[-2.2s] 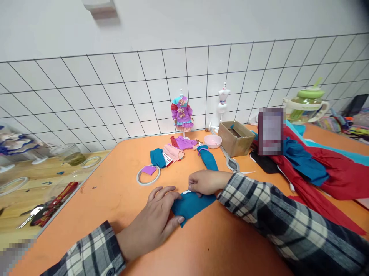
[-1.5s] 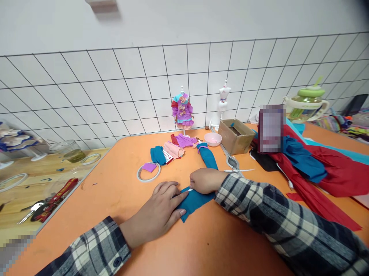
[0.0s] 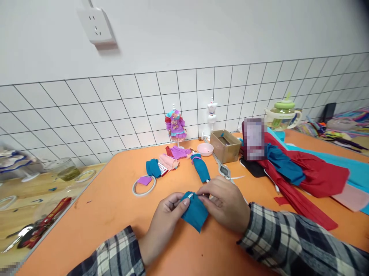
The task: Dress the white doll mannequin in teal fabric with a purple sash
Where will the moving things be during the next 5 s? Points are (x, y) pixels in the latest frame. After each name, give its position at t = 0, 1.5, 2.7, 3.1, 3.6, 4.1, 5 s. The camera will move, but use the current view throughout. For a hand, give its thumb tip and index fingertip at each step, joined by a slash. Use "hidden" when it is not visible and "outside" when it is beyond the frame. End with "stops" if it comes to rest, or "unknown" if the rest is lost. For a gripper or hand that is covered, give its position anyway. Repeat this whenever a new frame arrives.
small teal fabric piece: (195, 212) (193, 214) (195, 218) (198, 222) (195, 217) (194, 217) (194, 223)
left hand: (193, 201)/(193, 203) (192, 213)/(196, 214) (194, 213)/(195, 216) (193, 212)/(194, 217) (192, 207)/(191, 213) (192, 209)/(191, 215) (193, 215)/(192, 219)
right hand: (201, 198)/(198, 199) (200, 208)/(197, 211) (199, 212)/(201, 214) (197, 212)/(200, 213) (195, 208)/(191, 209) (198, 207)/(195, 203) (199, 212)/(197, 214)

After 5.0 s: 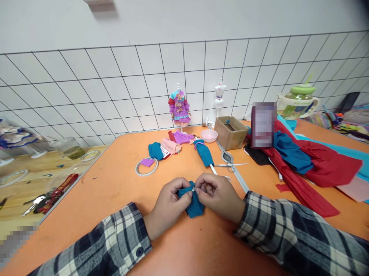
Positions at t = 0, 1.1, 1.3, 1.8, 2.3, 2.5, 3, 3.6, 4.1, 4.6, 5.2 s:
small teal fabric piece: (194, 201) (195, 192) (196, 192) (195, 191) (196, 193) (194, 191) (193, 190) (194, 188) (196, 196) (194, 199) (197, 206)
white tape backing strip: hidden hidden hidden (193, 181) (193, 182) (193, 181) (192, 179) (193, 178) (195, 185) (194, 188) hidden
left hand: (193, 193)/(192, 197) (193, 185)/(195, 188) (194, 185)/(195, 187) (192, 185)/(195, 186) (193, 186)/(195, 188) (193, 187)/(196, 188) (192, 183)/(194, 186) (192, 183)/(194, 186) (193, 189)/(194, 192) (193, 196)/(193, 199) (195, 197)/(194, 200)
right hand: (199, 192)/(197, 193) (203, 187)/(195, 185) (204, 186)/(195, 184) (202, 187)/(193, 186) (201, 186)/(196, 184) (201, 187)/(194, 186) (200, 189)/(192, 187) (200, 186)/(195, 185) (199, 187)/(196, 188) (201, 193)/(198, 192) (200, 194)/(198, 195)

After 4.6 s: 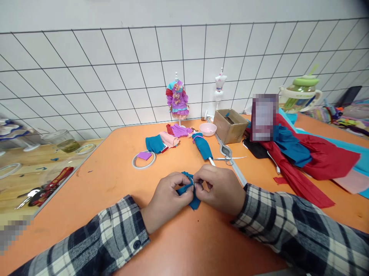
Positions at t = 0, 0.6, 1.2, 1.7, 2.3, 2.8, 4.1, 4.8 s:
left hand: (191, 188)/(190, 192) (192, 189)/(191, 192) (191, 181)/(193, 186) (188, 181)/(188, 186) (189, 182)/(189, 187) stops
right hand: (199, 185)/(196, 185) (198, 187)/(195, 187) (195, 182)/(192, 182) (192, 183)/(187, 184) (194, 182)/(189, 181) stops

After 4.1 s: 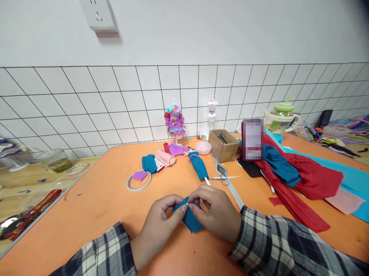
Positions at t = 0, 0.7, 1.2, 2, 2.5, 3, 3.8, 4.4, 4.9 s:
small teal fabric piece: (190, 217) (189, 216) (190, 216) (189, 221) (191, 223) (178, 226) (176, 233) (181, 221) (175, 225)
left hand: (188, 206)/(189, 212) (187, 207)/(188, 212) (187, 208)/(188, 215) (188, 210)/(187, 215) (188, 212)/(189, 215) (169, 215)/(169, 220) (178, 218)/(179, 216) (173, 211)/(173, 202) (170, 206)/(172, 198)
right hand: (192, 206)/(189, 205) (192, 206)/(188, 204) (192, 207)/(188, 207) (194, 207)/(192, 208) (198, 204)/(197, 204) (197, 201)/(198, 202) (225, 141)/(223, 142) (222, 136)/(219, 137) (226, 136)/(222, 135)

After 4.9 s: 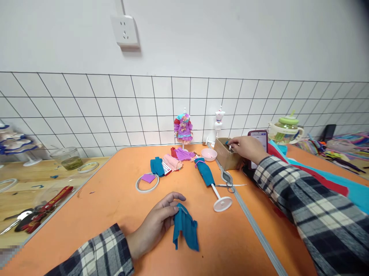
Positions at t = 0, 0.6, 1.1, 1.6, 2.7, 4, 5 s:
small teal fabric piece: (186, 227) (187, 221) (181, 209) (169, 193) (192, 207) (216, 216) (209, 211)
white mannequin with teal dress and purple sash: (205, 172) (205, 172) (205, 172) (204, 179) (209, 202) stops
left hand: (181, 208)/(183, 201) (180, 205)/(182, 199) (173, 202)/(179, 193) (161, 192)/(164, 177) (180, 201)/(182, 186) (205, 216)/(207, 200) (200, 199)/(196, 206)
right hand: (233, 145)/(228, 143) (233, 144)/(228, 142) (233, 139)/(229, 133) (212, 203)/(220, 212) (209, 210)/(204, 213) (219, 198)/(215, 197) (222, 195)/(221, 189)

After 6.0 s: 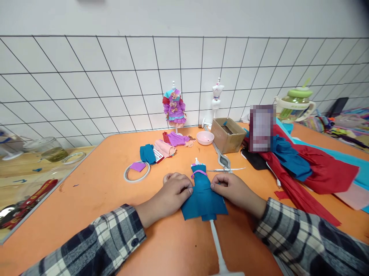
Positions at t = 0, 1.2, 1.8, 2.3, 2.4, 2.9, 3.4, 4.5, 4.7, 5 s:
small teal fabric piece: (204, 202) (181, 200) (173, 194) (180, 192) (180, 192) (180, 206) (181, 200) (177, 200) (179, 196) (181, 199)
white mannequin with teal dress and purple sash: (202, 189) (178, 182) (167, 182) (174, 181) (173, 181) (173, 188) (169, 185) (163, 188) (164, 187) (166, 187)
left hand: (193, 189)/(190, 195) (165, 173)/(179, 169) (156, 186)/(171, 177) (167, 183)/(175, 171) (166, 181)/(176, 169) (177, 188)/(181, 183) (165, 185)/(176, 182) (172, 198)/(178, 185) (174, 193)/(178, 181) (177, 192)/(175, 182)
right hand: (210, 186)/(215, 192) (180, 178)/(197, 165) (190, 165)/(187, 181) (187, 180)/(184, 180) (188, 179)/(185, 180) (189, 186)/(187, 189) (178, 201)/(183, 197) (181, 188)/(182, 182) (183, 183)/(182, 181) (185, 185)/(182, 187)

